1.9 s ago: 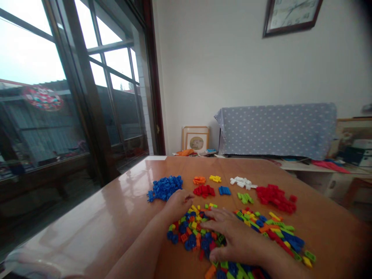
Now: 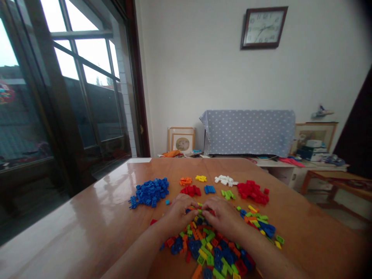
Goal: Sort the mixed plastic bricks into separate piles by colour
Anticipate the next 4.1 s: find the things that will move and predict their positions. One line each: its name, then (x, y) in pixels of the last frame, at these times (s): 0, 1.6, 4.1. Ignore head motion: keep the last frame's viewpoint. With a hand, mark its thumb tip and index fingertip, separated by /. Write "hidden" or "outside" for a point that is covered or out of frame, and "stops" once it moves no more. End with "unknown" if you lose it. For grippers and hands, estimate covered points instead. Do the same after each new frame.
left hand: (196, 212)/(198, 209) (187, 204)/(188, 202) (187, 206)/(187, 205)

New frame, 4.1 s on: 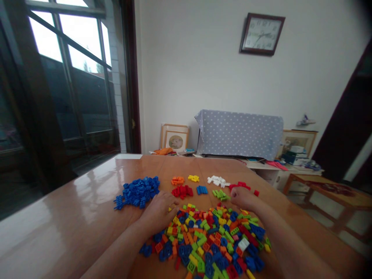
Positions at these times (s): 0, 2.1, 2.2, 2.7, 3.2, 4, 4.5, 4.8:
small red brick: hidden (208, 203) (205, 207) (201, 216) hidden hidden hidden (180, 193)
left hand: (178, 208)/(179, 207) (192, 213)/(195, 204) (197, 217)/(199, 205) (200, 220)/(204, 216) (185, 202)/(186, 201) (180, 212)/(184, 212) (180, 217)/(184, 218) (178, 198)/(179, 198)
right hand: (234, 203)/(235, 204) (211, 204)/(211, 205) (208, 208)/(208, 209) (207, 216)/(205, 209) (208, 216)/(201, 204) (210, 206)/(207, 207) stops

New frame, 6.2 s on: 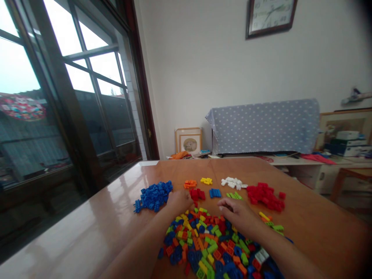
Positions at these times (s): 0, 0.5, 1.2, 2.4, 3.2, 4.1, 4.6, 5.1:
left hand: (189, 200)/(188, 203) (185, 202)/(183, 203) (198, 205)/(194, 206) (182, 195)/(184, 199) (182, 202)/(183, 201) (169, 210)/(174, 207) (170, 213)/(172, 214) (169, 210)/(171, 212)

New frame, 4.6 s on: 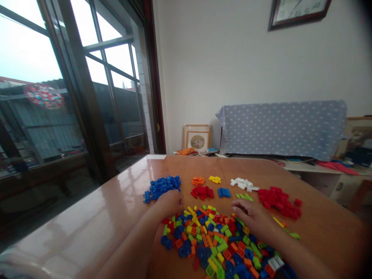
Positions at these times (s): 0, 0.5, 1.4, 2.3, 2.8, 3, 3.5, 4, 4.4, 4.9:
blue plastic piece: hidden hidden hidden (182, 199) (175, 187) hidden hidden hidden hidden hidden
left hand: (180, 206)/(182, 208) (179, 204)/(180, 206) (177, 197)/(180, 196) (180, 200)/(181, 199) (171, 189)/(175, 186) (180, 201)/(185, 201) (184, 212)/(190, 212) (183, 216)/(188, 214) (181, 217)/(187, 215) (187, 214)/(190, 211)
right hand: (235, 208)/(233, 210) (235, 207)/(234, 209) (234, 207)/(231, 207) (233, 209)/(231, 210) (234, 207)/(232, 207) (235, 207)/(231, 205) (236, 206)/(233, 207) (233, 203)/(230, 204) (221, 203)/(220, 207) (194, 211)/(192, 212)

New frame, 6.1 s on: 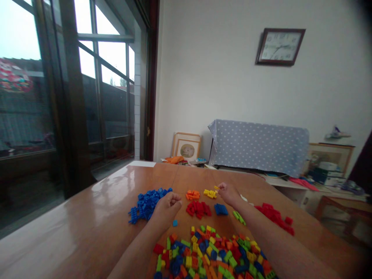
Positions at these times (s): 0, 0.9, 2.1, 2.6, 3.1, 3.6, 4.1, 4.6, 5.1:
small yellow brick: hidden hidden hidden hidden hidden (200, 228) (196, 215) (195, 219) (193, 218)
left hand: (182, 202)/(181, 201) (180, 202)/(179, 205) (192, 246)/(197, 243) (183, 244)/(185, 248) (180, 240)/(183, 243) (193, 235)/(197, 229) (198, 224)/(198, 222) (199, 229)/(199, 223) (193, 227)/(197, 217)

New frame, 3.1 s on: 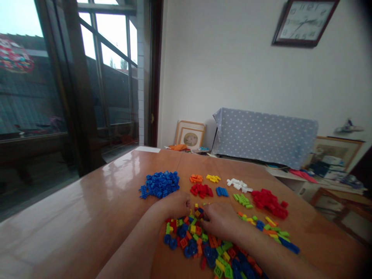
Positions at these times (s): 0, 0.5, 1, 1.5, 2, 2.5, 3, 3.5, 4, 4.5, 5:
small yellow brick: hidden (203, 204) (200, 193) (199, 196) (197, 195) (200, 199) (199, 198) (200, 196) (200, 193) hidden hidden
small yellow brick: hidden hidden hidden hidden hidden hidden hidden (209, 196) (202, 193) (217, 176) (216, 175)
left hand: (186, 212)/(188, 215) (197, 209)/(201, 205) (202, 200)/(202, 199) (203, 204)/(202, 200) (197, 203)/(201, 195) (199, 205)/(204, 197) (197, 205)/(203, 198) (201, 202)/(203, 195) (201, 200)/(203, 194) (197, 190)/(197, 177) (194, 189)/(196, 178)
right hand: (204, 221)/(208, 220) (208, 209)/(210, 214) (211, 216)/(212, 216) (225, 224)/(217, 223) (227, 206)/(225, 209) (225, 212)/(218, 215) (215, 204)/(209, 205) (213, 197)/(210, 195) (200, 196)/(201, 196) (219, 175)/(217, 176) (214, 174)/(215, 173)

